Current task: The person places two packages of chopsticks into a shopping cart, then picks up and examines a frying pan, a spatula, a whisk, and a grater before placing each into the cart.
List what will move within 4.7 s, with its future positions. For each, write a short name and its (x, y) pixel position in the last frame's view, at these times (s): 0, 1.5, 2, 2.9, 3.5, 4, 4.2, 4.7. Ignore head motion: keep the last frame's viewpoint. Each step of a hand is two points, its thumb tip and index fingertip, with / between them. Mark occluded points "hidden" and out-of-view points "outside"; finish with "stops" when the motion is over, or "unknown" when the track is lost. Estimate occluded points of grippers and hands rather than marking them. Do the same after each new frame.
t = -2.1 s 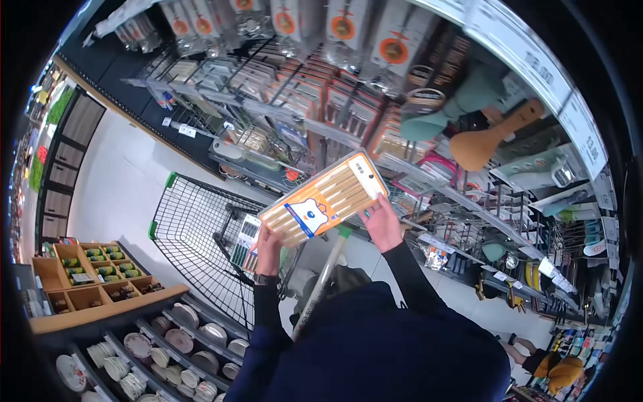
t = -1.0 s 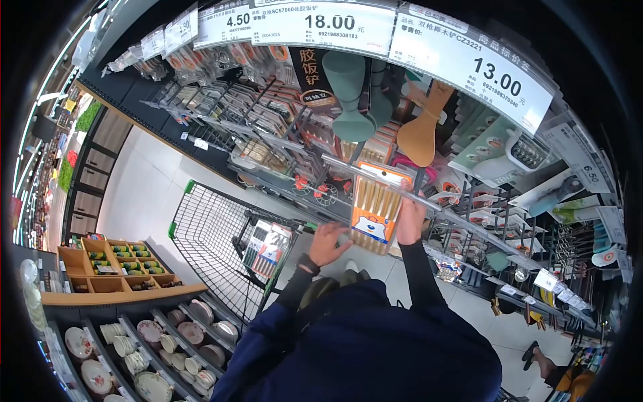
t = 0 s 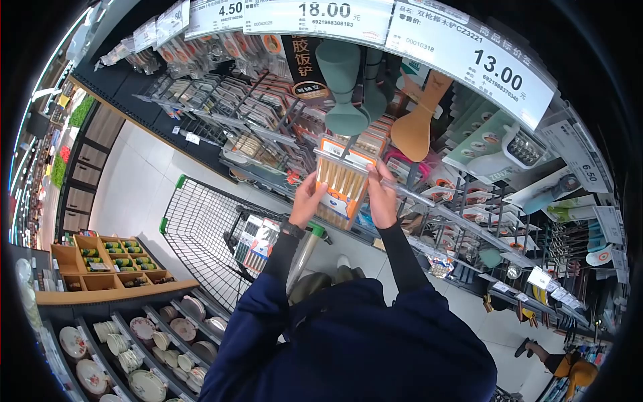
orange pack of light bamboo chopsticks: (342, 184) (357, 163) stops
orange pack of dark brown chopsticks: (258, 251) (258, 251) (258, 251) (258, 251) (254, 248) (232, 247) (226, 237) (263, 201)
left hand: (326, 184)/(324, 170) (242, 263)/(245, 256) (225, 276)/(227, 272) (249, 271)/(247, 274) (247, 264)/(249, 264) (223, 260)/(226, 258) (212, 253)/(215, 248) (233, 203)/(235, 194)
right hand: (370, 164)/(361, 164) (261, 267)/(259, 269) (238, 262)/(238, 261) (273, 228)/(275, 225) (264, 230)/(265, 227) (243, 238)/(242, 234) (238, 235)/(239, 228) (289, 219)/(295, 188)

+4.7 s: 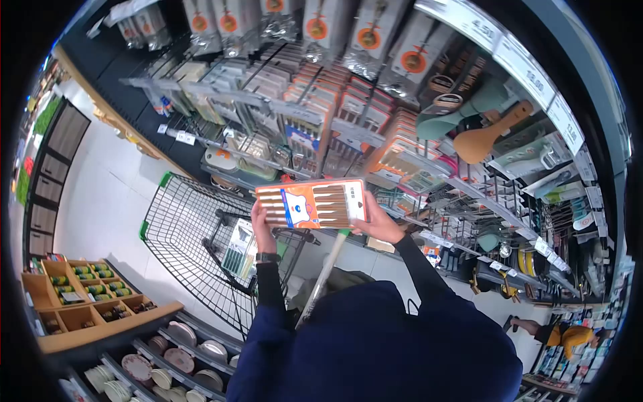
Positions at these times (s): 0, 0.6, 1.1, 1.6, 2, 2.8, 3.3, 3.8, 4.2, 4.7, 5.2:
orange pack of dark brown chopsticks: (309, 204) (362, 182) (345, 173) (348, 160) (345, 156) (343, 148) stops
wire shopping cart with green trim: (223, 246) (223, 246) (223, 246) (223, 246) (223, 246) (223, 246) (223, 246) (223, 246) (213, 253) (194, 248) (185, 237)
left hand: (263, 210)/(259, 199) (353, 186)/(344, 169) (331, 164)/(330, 161) (334, 152)/(334, 149) (331, 152)/(331, 148) (326, 157)/(324, 151) (292, 210)/(293, 203) (260, 303)/(257, 302) (239, 295)/(236, 294) (208, 284)/(208, 285) (199, 277)/(194, 277)
right hand: (353, 220)/(356, 189) (382, 180)/(381, 170) (365, 174)/(368, 157) (370, 161)/(370, 156) (371, 159)/(373, 150) (379, 179)/(383, 163) (339, 240)/(337, 237) (306, 254)/(299, 255) (275, 245)/(263, 240) (234, 242)/(227, 235) (209, 235)/(208, 231)

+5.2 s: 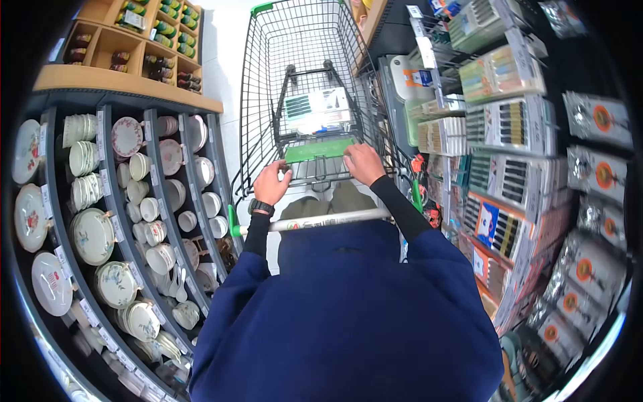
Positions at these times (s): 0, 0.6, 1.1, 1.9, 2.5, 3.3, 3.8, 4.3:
white pack of dark green chopsticks: (315, 103) (315, 103) (315, 103) (317, 106) (339, 103) (477, 214) (479, 204) (490, 200)
wire shopping cart with green trim: (312, 109) (315, 93) stops
left hand: (290, 172)/(284, 162) (283, 124)/(276, 118) (288, 124)/(284, 126) (288, 115)/(289, 113) (296, 115)/(299, 109) (461, 197)/(470, 169) (472, 188)/(476, 178) (491, 182)/(492, 172)
right hand: (346, 158)/(349, 153) (335, 130)/(337, 131) (349, 113)/(351, 114) (347, 105)/(347, 104) (381, 106)/(380, 99) (495, 265)/(504, 260) (501, 228)/(500, 226) (499, 219)/(511, 214)

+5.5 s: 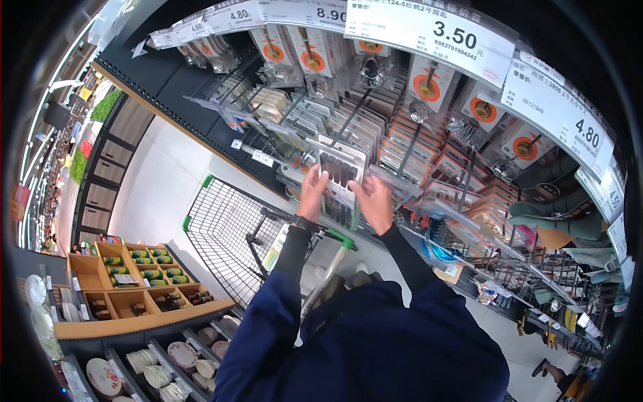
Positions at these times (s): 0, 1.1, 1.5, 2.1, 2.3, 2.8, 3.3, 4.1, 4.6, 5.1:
white pack of dark green chopsticks: (340, 181) (342, 171) (340, 165) (340, 165) (340, 165) (340, 165) (340, 165) (340, 165) hidden hidden
wire shopping cart with green trim: (253, 241) (253, 241) (253, 241) (259, 247) (254, 249) (239, 248) (224, 245) (218, 224) (226, 216) (226, 216)
left hand: (326, 173)/(326, 164) (330, 161)/(328, 155) (324, 208)/(321, 197) (286, 281)/(284, 279) (280, 276)/(279, 274) (264, 277)/(254, 269) (248, 274)/(242, 267) (216, 248)/(220, 243) (226, 246)/(230, 246) (243, 250)/(243, 254)
right hand: (350, 183)/(357, 174) (356, 180)/(366, 171) (356, 235)/(355, 227) (318, 260)/(312, 255) (311, 255)/(303, 247) (270, 256)/(265, 248) (253, 251)/(249, 245) (240, 224)/(244, 224) (264, 211)/(266, 213) (265, 208)/(271, 210)

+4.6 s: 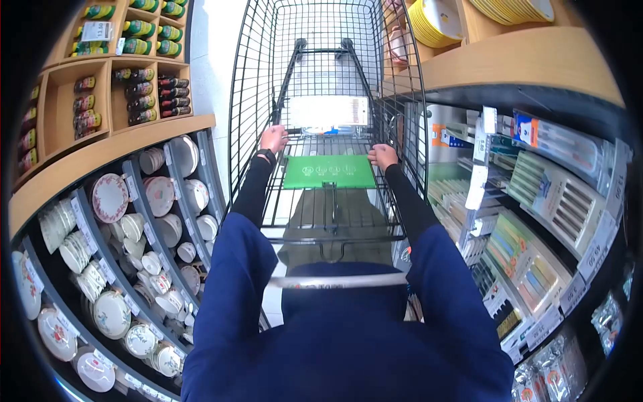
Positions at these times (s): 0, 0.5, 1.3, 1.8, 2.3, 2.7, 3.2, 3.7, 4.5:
pack of pastel multicolored chopsticks: (328, 112) (328, 112) (323, 134) (347, 128) (447, 170) (470, 195) (474, 225) (484, 235) (496, 255)
left hand: (282, 126)/(285, 126) (288, 127)/(280, 123) (280, 135)/(284, 133) (310, 135)/(316, 132) (424, 179)/(431, 168) (485, 204)/(487, 168) (495, 264)/(500, 239) (508, 271)/(512, 260) (520, 276)/(521, 265)
right hand: (373, 146)/(370, 146) (370, 126)/(368, 129) (365, 140)/(366, 142) (407, 206)/(415, 204) (499, 297)/(502, 292) (500, 314)/(502, 314) (515, 322)/(517, 316) (514, 328)/(525, 319) (523, 330)/(529, 323)

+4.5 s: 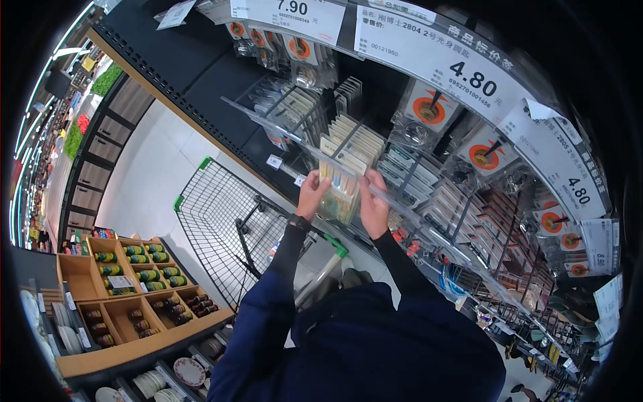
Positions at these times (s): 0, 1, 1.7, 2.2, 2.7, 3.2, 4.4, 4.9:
pack of pastel multicolored chopsticks: (341, 189) (352, 167) stops
clear utensil case with blue and orange label: (278, 248) (278, 248) (278, 248) (278, 248) (278, 248) (279, 249) (255, 229) (258, 173)
left hand: (328, 177)/(329, 173) (252, 261)/(252, 255) (227, 271)/(230, 267) (256, 260)/(258, 260) (265, 266)/(264, 267) (267, 264)/(263, 264) (250, 247)/(255, 249) (253, 195)/(262, 191)
right hand: (362, 179)/(359, 171) (298, 265)/(294, 268) (268, 260)/(267, 259) (280, 243)/(283, 244) (290, 233)/(291, 235) (293, 232)/(296, 226) (253, 212)/(256, 209) (261, 146)/(261, 142)

